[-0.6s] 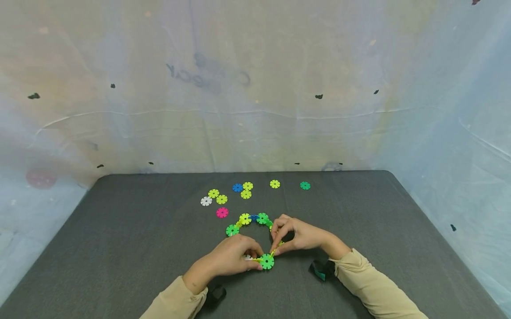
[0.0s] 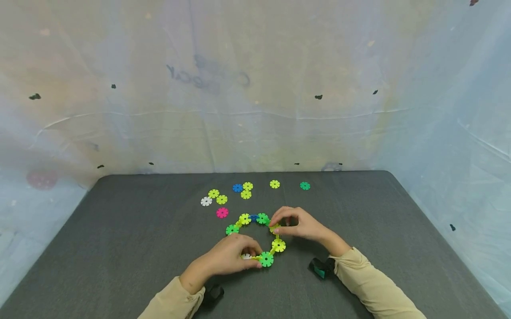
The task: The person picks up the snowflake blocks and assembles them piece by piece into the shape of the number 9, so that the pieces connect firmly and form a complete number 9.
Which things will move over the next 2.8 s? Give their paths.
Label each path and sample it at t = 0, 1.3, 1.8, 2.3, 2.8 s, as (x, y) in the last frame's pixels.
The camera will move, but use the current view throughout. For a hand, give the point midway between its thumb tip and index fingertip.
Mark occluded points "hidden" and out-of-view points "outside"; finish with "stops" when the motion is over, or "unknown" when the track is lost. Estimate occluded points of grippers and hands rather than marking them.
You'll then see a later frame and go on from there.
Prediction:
multicolored ring of snowflake blocks: (252, 240) (254, 243) (252, 247) (251, 248) (249, 250)
left hand: (259, 264) (265, 255) (259, 224) (259, 225) (255, 225)
right hand: (270, 229) (268, 221) (266, 218) (262, 214) (266, 201)

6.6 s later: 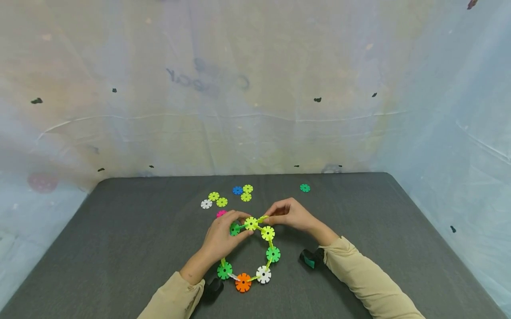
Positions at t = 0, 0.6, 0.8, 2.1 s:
right hand: (262, 221) (260, 223) (259, 224) (247, 200)

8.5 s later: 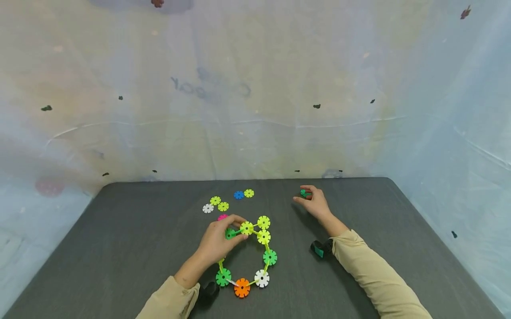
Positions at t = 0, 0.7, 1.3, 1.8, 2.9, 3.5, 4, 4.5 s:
green snowflake block: (304, 193) (301, 196) (298, 201) (292, 207) (277, 217) (273, 220) (269, 219) (264, 216)
left hand: (244, 232) (243, 232) (244, 232) (244, 233) (243, 231) (244, 232) (248, 230) (255, 222)
right hand: (296, 194) (297, 197) (295, 202) (289, 207) (276, 218) (271, 222) (267, 220) (264, 216)

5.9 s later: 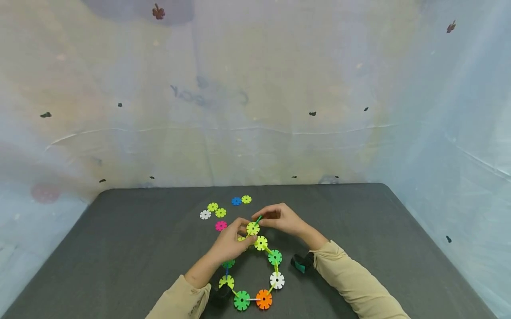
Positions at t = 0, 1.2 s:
yellow snowflake block: (253, 229) (240, 224)
green snowflake block: (259, 220) (244, 214)
left hand: (251, 232) (237, 217)
right hand: (253, 221) (243, 201)

